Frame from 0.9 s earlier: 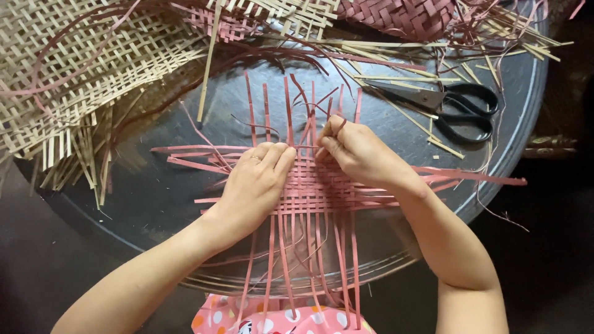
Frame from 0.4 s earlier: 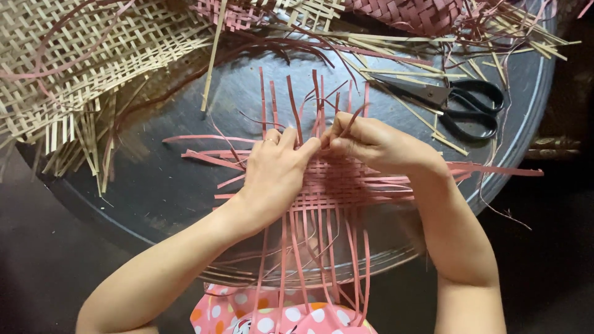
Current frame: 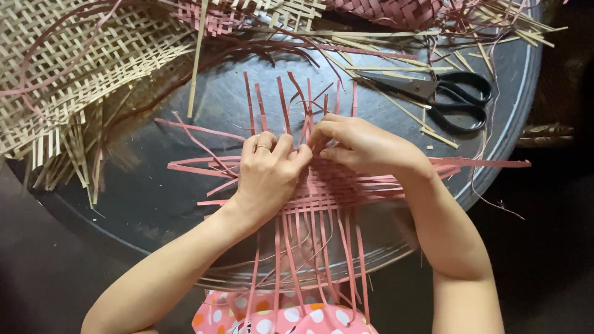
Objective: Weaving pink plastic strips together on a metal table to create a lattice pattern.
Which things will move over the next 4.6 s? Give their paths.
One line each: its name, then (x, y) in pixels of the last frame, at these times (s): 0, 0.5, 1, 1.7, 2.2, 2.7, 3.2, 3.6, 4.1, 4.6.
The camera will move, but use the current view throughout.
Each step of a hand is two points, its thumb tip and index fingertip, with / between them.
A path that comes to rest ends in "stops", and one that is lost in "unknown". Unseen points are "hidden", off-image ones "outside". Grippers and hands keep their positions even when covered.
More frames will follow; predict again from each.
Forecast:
pink woven lattice: (312, 184) (313, 183) (312, 183) (305, 185) (307, 187) (310, 188) (316, 184) (316, 188) (319, 188) (325, 186)
single pink weaving strip: (292, 150) (282, 144) (284, 139) (284, 148) (293, 152) (299, 155) (308, 156) stops
left hand: (293, 148)/(299, 153) (300, 154)/(306, 153) (300, 156)/(308, 149) (280, 159)/(281, 141) (287, 169)/(278, 153) (286, 162)/(287, 161) (293, 174)/(307, 168) (311, 167)/(324, 152) (310, 169)/(321, 164) (305, 170)/(320, 164)
right hand: (321, 155)/(313, 148) (326, 133)/(308, 127) (326, 128)/(309, 115) (307, 168)/(311, 154) (328, 158)/(325, 153) (333, 158)/(332, 154) (331, 163)/(331, 152) (332, 163)/(328, 153) (330, 136)/(314, 126) (313, 124)/(308, 101)

